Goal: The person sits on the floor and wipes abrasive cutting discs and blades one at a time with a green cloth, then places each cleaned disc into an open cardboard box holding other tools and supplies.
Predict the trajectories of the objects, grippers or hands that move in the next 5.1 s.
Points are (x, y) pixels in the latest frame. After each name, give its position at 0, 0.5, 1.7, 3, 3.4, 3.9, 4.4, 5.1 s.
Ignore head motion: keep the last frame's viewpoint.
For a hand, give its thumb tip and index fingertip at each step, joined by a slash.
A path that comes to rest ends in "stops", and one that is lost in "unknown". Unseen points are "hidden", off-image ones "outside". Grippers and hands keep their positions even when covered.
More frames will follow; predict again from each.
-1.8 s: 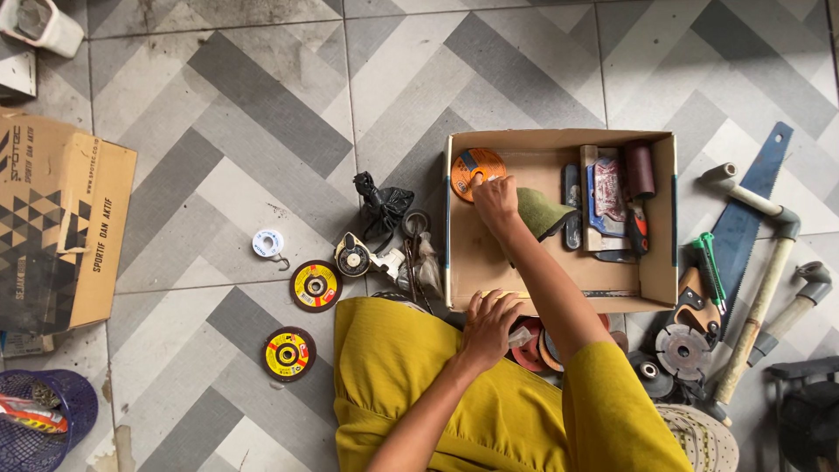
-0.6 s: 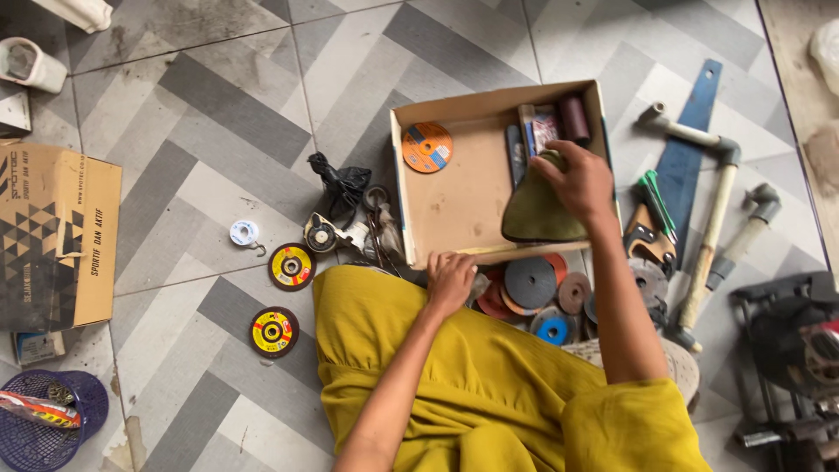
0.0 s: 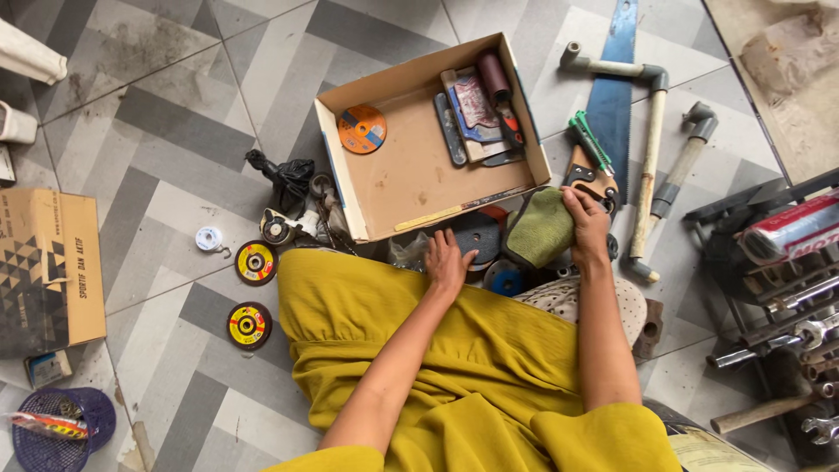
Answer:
green cloth: (540, 228) (532, 238) (536, 259) (420, 341) (440, 324) (450, 322) (447, 342) (444, 357)
orange cutting disc with black back: (477, 243) (484, 240) (423, 267) (420, 270) (416, 278) (430, 283) (421, 284) (419, 283)
left hand: (476, 253)/(448, 232) (478, 248)/(463, 236) (383, 246)/(429, 238) (392, 246)/(440, 231) (403, 253)/(443, 234) (431, 267)/(461, 250) (402, 251)/(445, 238) (396, 251)/(439, 234)
right hand: (567, 197)/(563, 193) (551, 202)/(547, 200) (458, 293)/(455, 278) (424, 303)/(418, 282) (450, 285)/(448, 264) (460, 278)/(461, 257) (445, 305)/(441, 285) (437, 319)/(433, 300)

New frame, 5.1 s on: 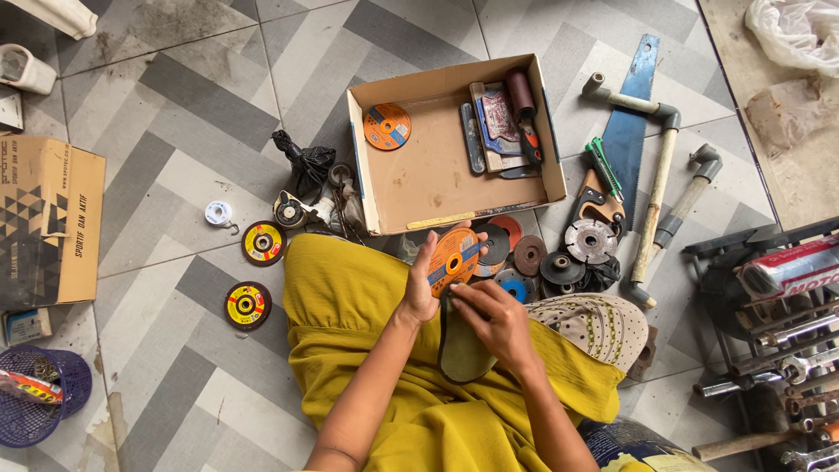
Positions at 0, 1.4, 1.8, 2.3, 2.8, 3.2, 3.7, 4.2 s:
green cloth: (464, 341) (488, 329) (488, 318) (502, 343) (477, 314) (471, 298) (449, 247) (433, 207)
orange cutting disc with black back: (454, 261) (472, 280) (457, 273) (436, 253) (450, 243) (448, 216) (425, 174) (409, 144)
left hand: (429, 231)/(470, 220) (469, 303)/(499, 253) (432, 255)/(474, 236) (417, 235)/(437, 218) (407, 232)/(428, 219) (433, 244)/(421, 217) (413, 221)/(412, 208) (417, 216)/(433, 219)
right hand: (459, 304)/(457, 284) (490, 289)/(495, 267) (497, 277)/(499, 260) (473, 293)/(481, 279) (471, 276)/(476, 272) (477, 250)/(478, 245) (454, 196)/(452, 203) (429, 165)/(426, 168)

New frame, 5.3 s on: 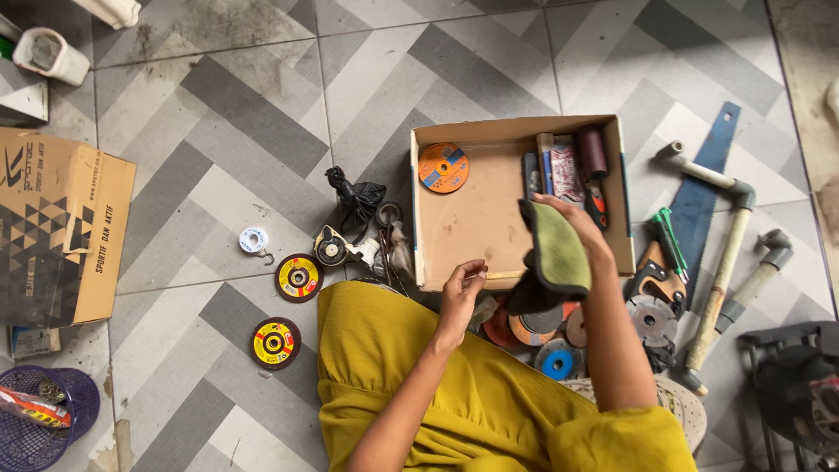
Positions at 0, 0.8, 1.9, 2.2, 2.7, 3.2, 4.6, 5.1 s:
green cloth: (554, 252) (616, 314) (606, 334) (588, 354) (598, 360) (589, 349) (568, 393) (568, 391)
worn orange cutting disc with gray back: (540, 315) (540, 315) (557, 306) (570, 308) (587, 319) (566, 306) (574, 346) (553, 350)
left hand: (482, 274)/(483, 264) (525, 314)/(517, 283) (539, 325)/(526, 283) (540, 316)/(542, 298) (544, 335)/(566, 311) (532, 309)/(536, 306) (537, 345)/(538, 329) (519, 331)/(520, 323)
right hand: (545, 200)/(535, 202) (647, 270)/(637, 272) (611, 283)/(599, 280) (579, 303)/(567, 292) (585, 312)/(583, 289) (602, 291)/(584, 293) (559, 349)/(561, 336) (569, 344)/(571, 333)

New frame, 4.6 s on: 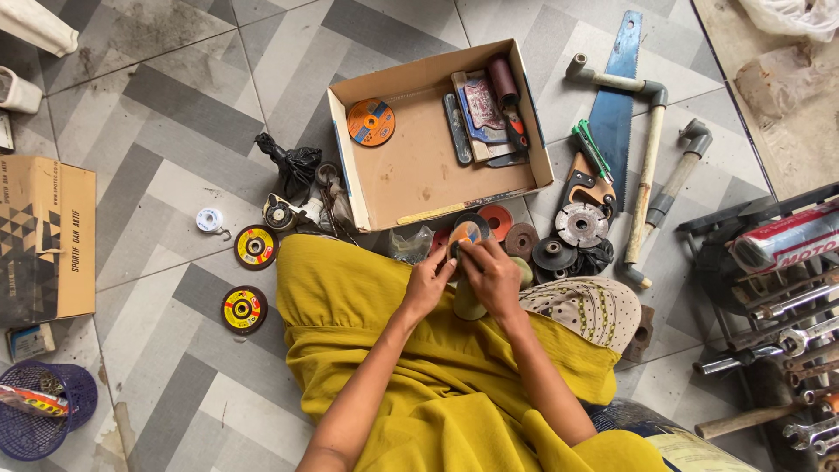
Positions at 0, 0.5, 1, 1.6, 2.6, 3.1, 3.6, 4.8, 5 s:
green cloth: (477, 291) (486, 296) (498, 304) (482, 313) (462, 298) (473, 298) (482, 297) (467, 307) (462, 309)
worn orange cutting disc with gray back: (463, 240) (452, 250) (463, 257) (431, 247) (447, 252) (441, 250) (440, 248) (439, 244) (449, 233)
left hand: (454, 260)/(457, 248) (433, 248)/(439, 245) (447, 250)/(449, 239) (393, 225)/(436, 207) (432, 235)/(468, 226) (408, 229)/(447, 214) (406, 226)/(447, 215) (401, 231)/(427, 219) (428, 238)/(428, 217)
right hand: (464, 254)/(464, 242) (479, 253)/(482, 243) (490, 258)/(493, 249) (473, 275)/(484, 263) (466, 273)/(462, 254) (478, 268)/(475, 251) (480, 272)/(475, 253) (458, 268)/(462, 261) (472, 257)/(474, 250)

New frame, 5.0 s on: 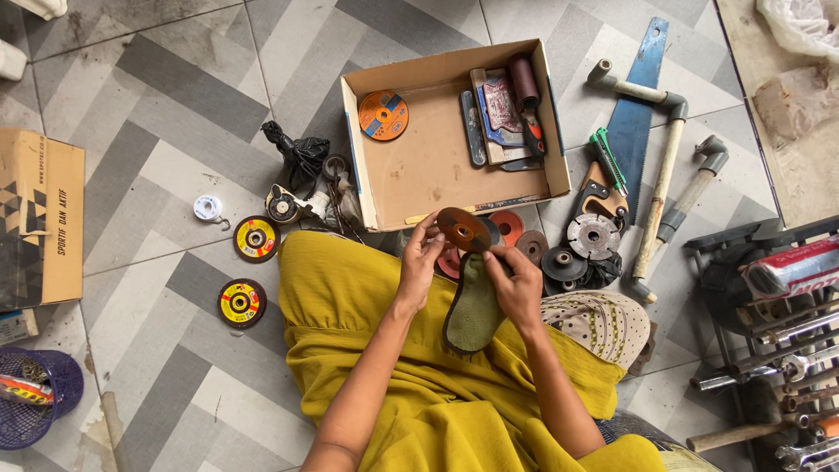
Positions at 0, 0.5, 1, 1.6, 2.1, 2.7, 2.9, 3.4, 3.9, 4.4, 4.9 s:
green cloth: (473, 307) (482, 291) (479, 283) (483, 277) (481, 263) (471, 257) (475, 257) (537, 251) (538, 253) (533, 254) (520, 265)
worn orange cutting disc with gray back: (464, 229) (417, 187) (387, 194) (399, 164) (391, 133) (397, 128) (396, 124) hidden hidden hidden hidden
small orange cutting disc with dark back: (485, 232) (485, 232) (485, 232) (485, 232) (485, 232) (485, 232) (485, 232) (485, 232) (485, 232) (497, 225) (506, 227)
left hand: (442, 233)/(442, 211) (407, 210)/(404, 202) (399, 206)/(404, 189) (412, 187)/(415, 175) (395, 148)/(388, 149) (399, 143)/(398, 145) (401, 147)/(398, 146) (444, 197)/(442, 194) (484, 237)/(465, 225) (483, 228)/(476, 228) (489, 230)/(486, 231)
right hand: (487, 255)/(488, 248) (491, 240)/(489, 236) (483, 236)/(483, 232) (488, 231)/(489, 227) (480, 218)/(482, 216) (463, 214)/(465, 213) (471, 215)/(472, 214) (549, 204)/(547, 203) (546, 208)/(542, 209) (540, 211)/(535, 212) (509, 241)/(510, 221)

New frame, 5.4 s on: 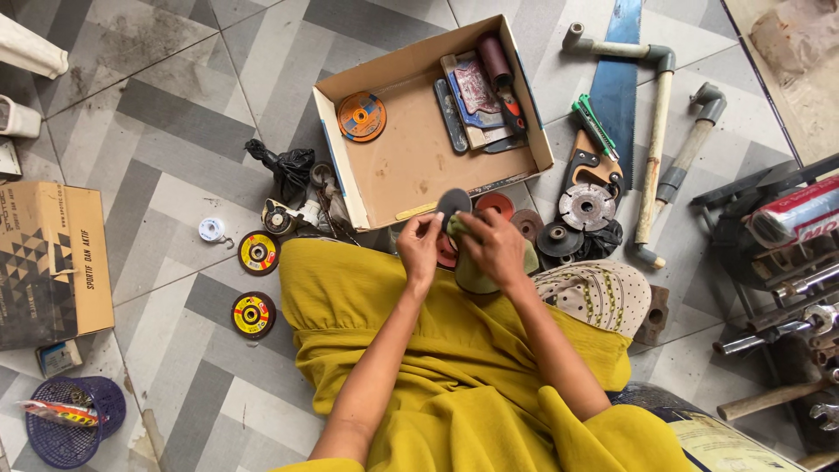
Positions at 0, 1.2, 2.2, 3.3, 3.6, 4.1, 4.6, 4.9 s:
green cloth: (480, 262) (497, 264) (464, 290) (481, 317) (462, 304) (453, 262) (431, 205) (421, 185)
small orange cutting disc with dark back: (454, 208) (427, 236) (441, 246) (416, 232) (418, 234) (421, 198) (396, 153) (386, 142)
left hand: (439, 214)/(437, 216) (379, 226)/(423, 197) (408, 234)/(455, 217) (374, 220)/(424, 210) (375, 216)/(420, 210) (224, 350)/(222, 312) (183, 289)/(174, 254) (263, 174)/(270, 151)
right hand: (459, 235)/(460, 217) (437, 284)/(441, 259) (441, 256)/(443, 245) (445, 259)/(454, 253) (441, 238)/(440, 239) (439, 202)/(439, 207) (412, 152)/(412, 158) (397, 141)/(399, 145)

